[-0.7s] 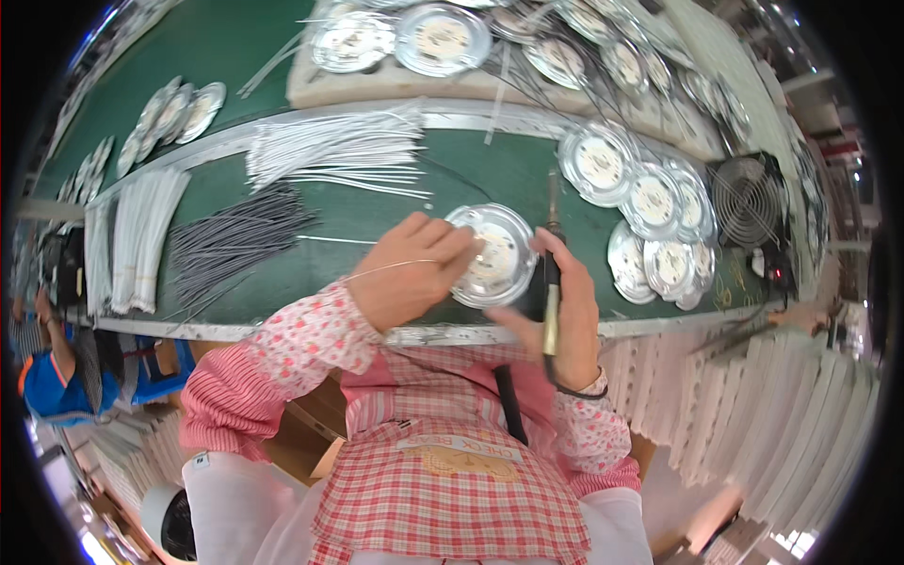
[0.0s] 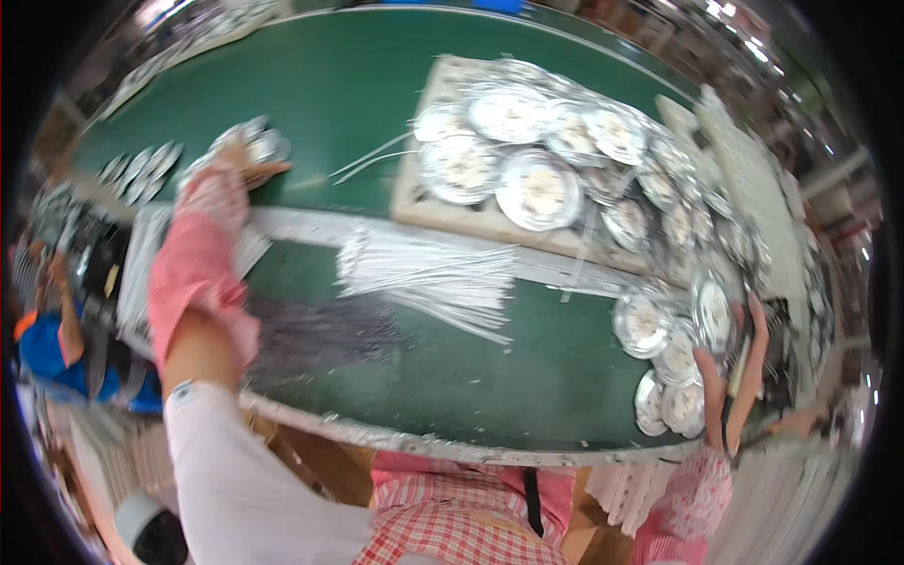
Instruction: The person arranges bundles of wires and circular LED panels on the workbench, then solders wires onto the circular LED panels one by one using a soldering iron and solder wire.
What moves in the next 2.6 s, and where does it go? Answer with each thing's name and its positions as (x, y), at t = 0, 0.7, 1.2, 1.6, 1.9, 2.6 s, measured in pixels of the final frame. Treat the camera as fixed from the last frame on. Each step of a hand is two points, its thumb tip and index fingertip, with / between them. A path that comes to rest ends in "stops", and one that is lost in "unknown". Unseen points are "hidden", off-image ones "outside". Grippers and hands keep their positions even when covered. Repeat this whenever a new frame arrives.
soldering iron: (740, 360) (710, 182) (797, 415) (698, 445) (688, 407) (590, 419)
round LED panel with wires: (712, 311) (678, 160) (752, 247) stops
bunch of round LED panels: (243, 150) (184, 157) (215, 96) (665, 371) (670, 376) (662, 369)
round LED panel: hidden hidden hidden hidden (653, 412) (566, 377)
thin solder wire: hidden hidden hidden hidden (616, 404) (468, 414)
left hand: (278, 170)/(238, 132) (189, 177)/(181, 148) (194, 136)/(208, 86) (636, 398)/(670, 366) (634, 416)/(668, 385) (537, 447)/(544, 436)
right hand: (698, 351)/(753, 297) (688, 172)/(711, 152) (788, 385)/(824, 363) (672, 429)/(720, 406) (668, 398)/(702, 378) (558, 451)/(571, 437)

